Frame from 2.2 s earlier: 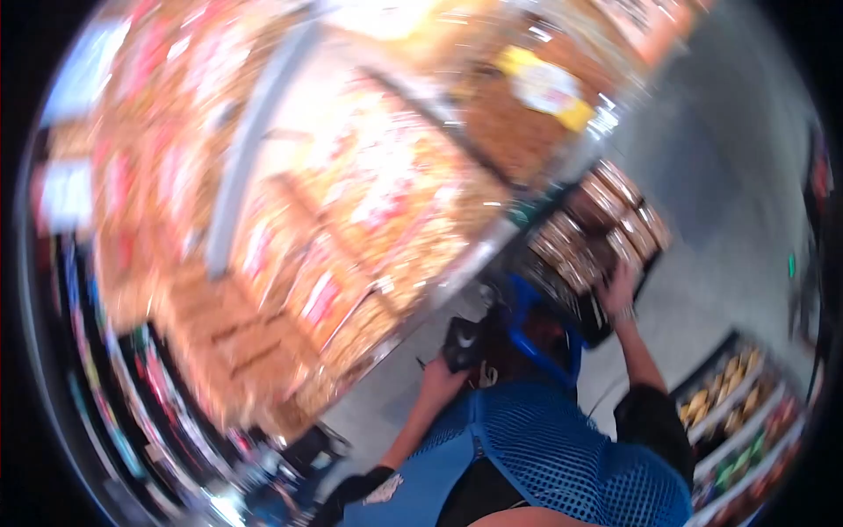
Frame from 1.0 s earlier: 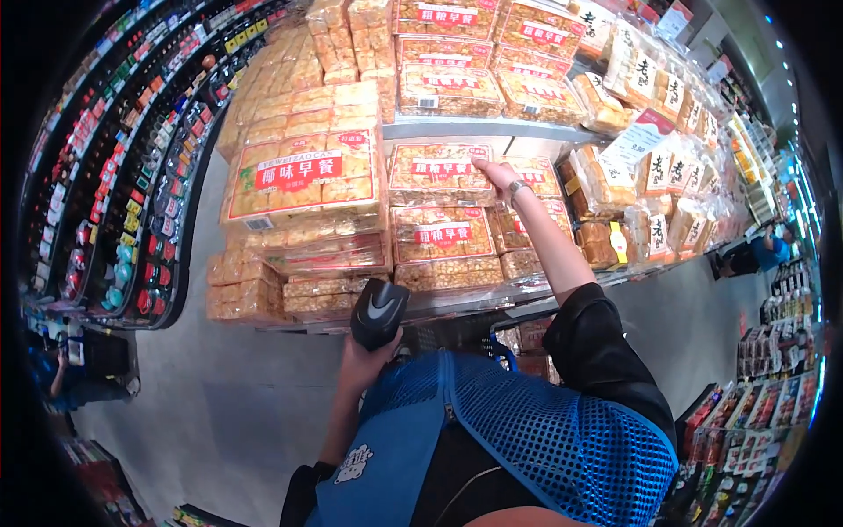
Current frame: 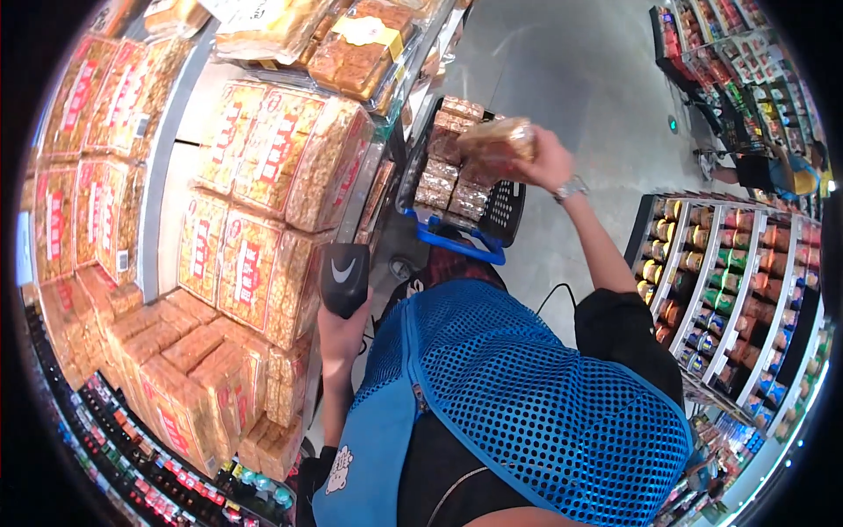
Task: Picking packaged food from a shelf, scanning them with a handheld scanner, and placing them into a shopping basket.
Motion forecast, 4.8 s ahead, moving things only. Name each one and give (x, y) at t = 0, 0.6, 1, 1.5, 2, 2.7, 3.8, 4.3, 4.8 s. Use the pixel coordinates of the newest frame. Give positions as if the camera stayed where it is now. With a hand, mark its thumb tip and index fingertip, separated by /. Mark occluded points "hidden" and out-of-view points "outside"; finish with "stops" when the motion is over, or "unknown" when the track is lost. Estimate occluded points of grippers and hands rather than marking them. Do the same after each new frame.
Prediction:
black handheld barcode scanner: (345, 278) (376, 311) (372, 290) (354, 287) (318, 361) (303, 392) (357, 295) (370, 296) (374, 287)
red-labelled pack of grain snack bars: (497, 142) (454, 150) stops
red-labelled pack of grain snack bars: (300, 290) (300, 290) (300, 290) (300, 290) (284, 301) (255, 253) (472, 169) (447, 175) (451, 163)
left hand: (369, 293)/(362, 281) (399, 313)/(393, 318) (394, 299)/(381, 295) (374, 310)/(354, 291) (341, 368)/(325, 359) (333, 406)/(304, 386) (378, 308)/(368, 295) (393, 300)/(381, 297) (395, 298)/(387, 291)
right hand: (517, 160)/(531, 129) (453, 152)/(452, 135) (456, 185)/(458, 166) (447, 191)/(442, 183) (307, 276)/(269, 271) (279, 225)/(256, 189) (485, 186)/(494, 165) (459, 197)/(468, 178) (454, 194)/(460, 193)

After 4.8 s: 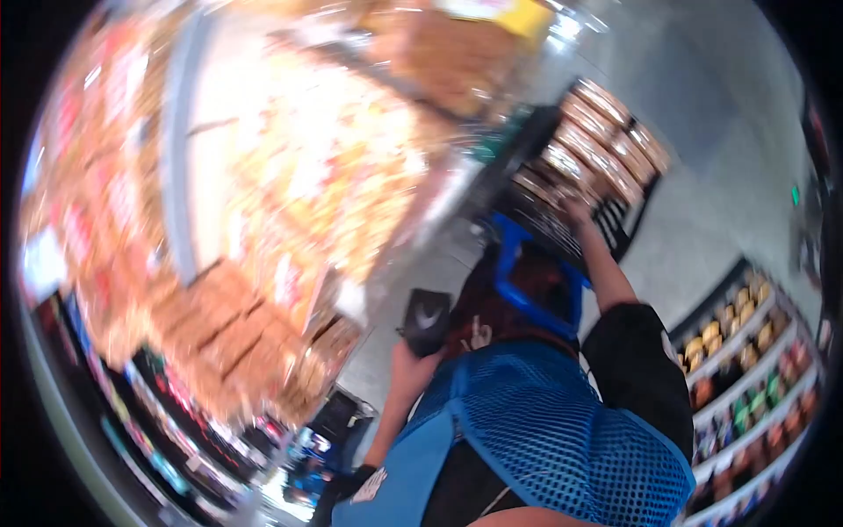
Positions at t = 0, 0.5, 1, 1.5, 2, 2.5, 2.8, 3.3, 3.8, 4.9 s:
black handheld barcode scanner: (425, 321) (385, 345) (353, 373) (340, 432) (351, 426) (390, 342) (405, 326) (425, 314) (437, 307) (332, 381)
red-labelled pack of grain snack bars: (395, 189) (395, 189) (381, 203) (465, 289) (501, 330) (635, 215) (611, 191) (609, 196) (601, 199) (601, 199)
left hand: (443, 343)/(438, 329) (404, 369)/(392, 344) (375, 389)/(364, 373) (365, 451)/(338, 426) (386, 438)/(345, 415) (412, 361)/(406, 347) (432, 347)/(416, 325) (448, 333)/(422, 304) (449, 338)/(440, 315) (353, 395)/(341, 380)
right hand: (556, 192)/(562, 193) (458, 249)/(437, 233) (405, 198)/(353, 166) (510, 323)/(415, 237) (573, 294)/(540, 272) (631, 230)/(647, 215) (599, 216)/(618, 197) (603, 213)/(619, 205) (574, 235)/(574, 226) (294, 230)/(306, 194)

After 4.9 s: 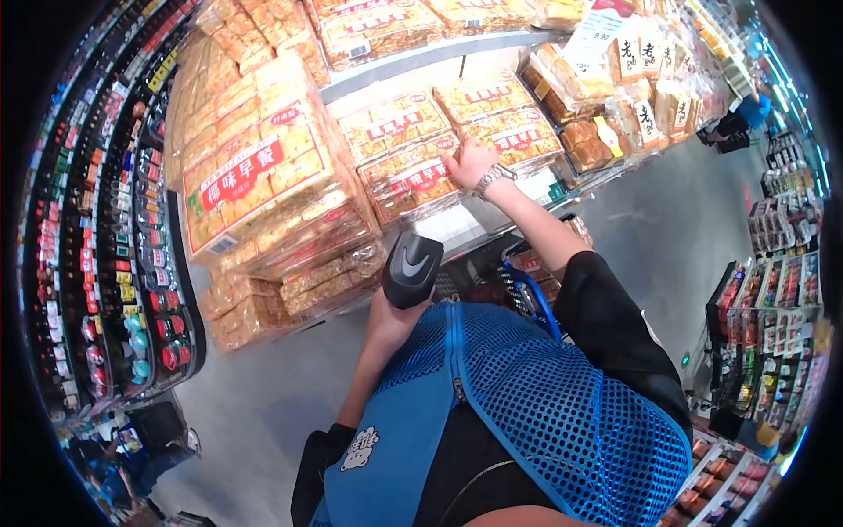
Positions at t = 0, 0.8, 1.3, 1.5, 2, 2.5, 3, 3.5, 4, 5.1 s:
black handheld barcode scanner: (412, 269) (411, 279) (405, 295) (400, 301) (411, 282) (493, 262) (465, 270) (468, 281) (448, 271) (406, 277)
red-labelled pack of grain snack bars: (414, 178) (418, 175) (414, 178) (411, 177) (482, 184) (628, 264) (530, 262) stops
red-labelled pack of grain snack bars: (515, 138) (515, 138) (515, 138) (515, 138) (515, 138) (515, 138) (515, 138) (515, 138) (507, 143) (466, 163)
left hand: (432, 290)/(423, 272) (431, 304)/(423, 288) (428, 315)/(417, 300) (425, 315)/(414, 301) (436, 303)/(425, 290) (504, 291)/(501, 271) (478, 288)/(470, 278) (483, 299)/(474, 290) (461, 291)/(451, 274) (422, 299)/(412, 283)
right hand: (446, 157)/(467, 149) (457, 136)/(464, 143) (436, 152)/(444, 162) (438, 148)/(440, 156) (527, 156)/(513, 158) (659, 268)/(657, 266) (529, 273)/(537, 257) (550, 251)/(553, 243) (527, 130)/(550, 128) (482, 132)/(482, 144)

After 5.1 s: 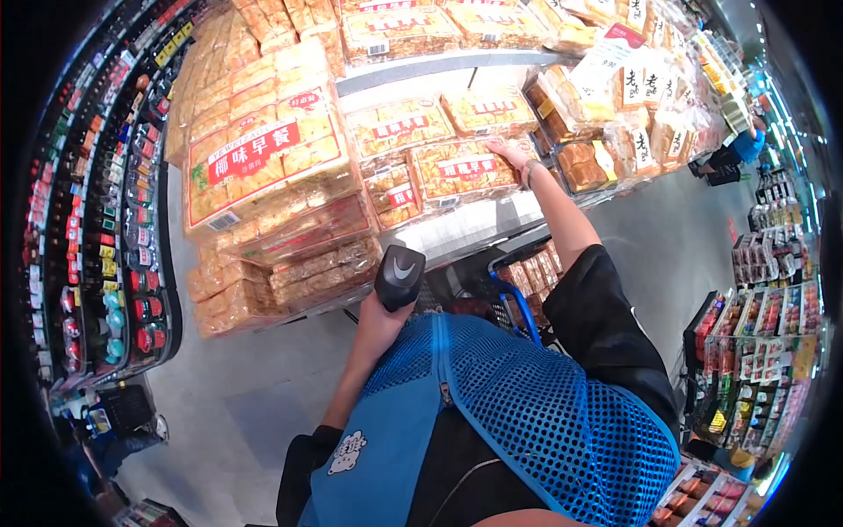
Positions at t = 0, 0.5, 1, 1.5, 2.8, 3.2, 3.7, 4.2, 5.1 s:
black handheld barcode scanner: (399, 277) (417, 274) (473, 276) (458, 293) (396, 278) (411, 258) (468, 253) (492, 256) (458, 278)
red-labelled pack of grain snack bars: (466, 171) (504, 187) (588, 293) (521, 314) hidden hidden (533, 314) stops
red-labelled pack of grain snack bars: (489, 111) (489, 111) (489, 111) (489, 111) (491, 111) (495, 115) (591, 191) (597, 333) (546, 258)
left hand: (414, 299)/(405, 283) (438, 299)/(431, 280) (477, 300)/(476, 285) (469, 312)/(462, 299) (417, 296)/(409, 293) (431, 274)/(422, 266) (482, 279)/(486, 256) (496, 281)/(494, 268) (466, 300)/(453, 280)
right hand: (485, 142)/(483, 154) (549, 173)/(532, 178) (589, 305)/(604, 306) (519, 315)/(531, 313) (502, 98)/(519, 109) (522, 107)/(531, 118) (637, 208)/(619, 201) (600, 333)/(608, 339) (531, 276)/(532, 269)

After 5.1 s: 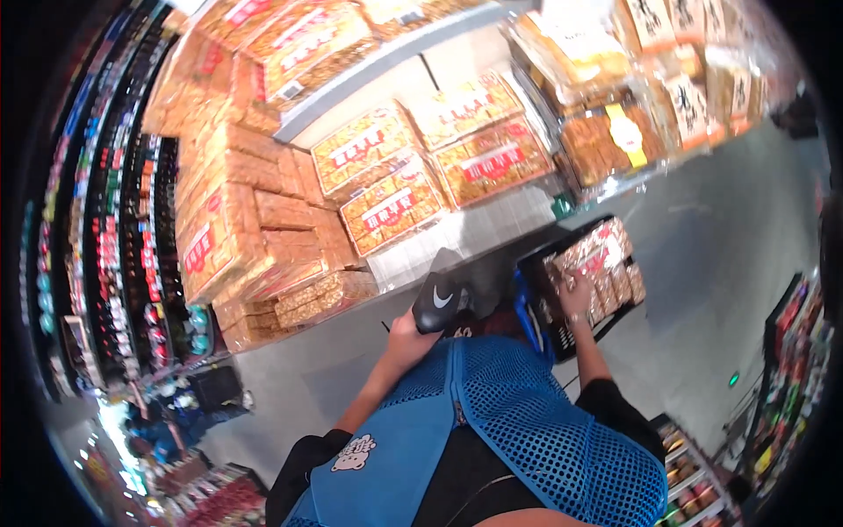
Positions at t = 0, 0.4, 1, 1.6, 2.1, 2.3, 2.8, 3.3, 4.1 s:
black handheld barcode scanner: (439, 302) (403, 307) (361, 308) (428, 332) (460, 295) (465, 298) (467, 297) (439, 339) (384, 352)
red-labelled pack of grain snack bars: (362, 148) (362, 148) (371, 144) (492, 246) (653, 322) (640, 301) (614, 295) stops
left hand: (444, 326)/(435, 303) (414, 337)/(406, 311) (374, 331)/(367, 308) (431, 361)/(439, 330) (460, 321)/(462, 301) (463, 323)/(465, 306) (468, 324)/(463, 290) (441, 365)/(451, 333) (400, 343)/(410, 334)
right hand: (567, 277)/(571, 268) (448, 125)/(463, 114) (390, 111)/(401, 124) (575, 261)/(539, 260) (641, 327)/(661, 329) (623, 320)/(642, 312) (585, 310)/(601, 291) (439, 363)/(424, 315) (392, 369)/(381, 332)

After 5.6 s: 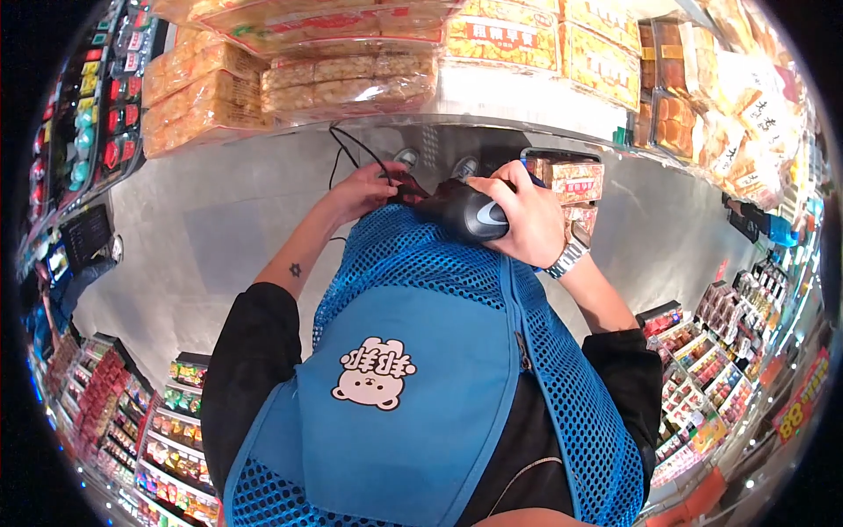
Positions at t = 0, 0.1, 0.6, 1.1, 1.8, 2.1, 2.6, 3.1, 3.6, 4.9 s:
black handheld barcode scanner: (468, 211) (478, 220) (588, 226) (498, 207) (466, 218) (510, 223) (456, 226) (458, 212) (430, 204) hidden
left hand: (393, 193)/(405, 169) (394, 190)/(408, 169) (411, 150)/(410, 136) (416, 199)/(420, 185) (418, 198)/(428, 181) (411, 200)/(421, 184) (415, 199)/(423, 185) (419, 188)/(425, 177) (426, 179)/(429, 172) (440, 196)/(435, 183)
right hand: (485, 227)/(474, 181) (497, 234)/(484, 185) (588, 256)/(591, 181) (509, 231)/(506, 175) (484, 239)/(470, 192) (526, 242)/(513, 192) (479, 237)/(456, 197) (468, 232)/(468, 186) (427, 224)/(441, 180) (562, 175)/(562, 193)

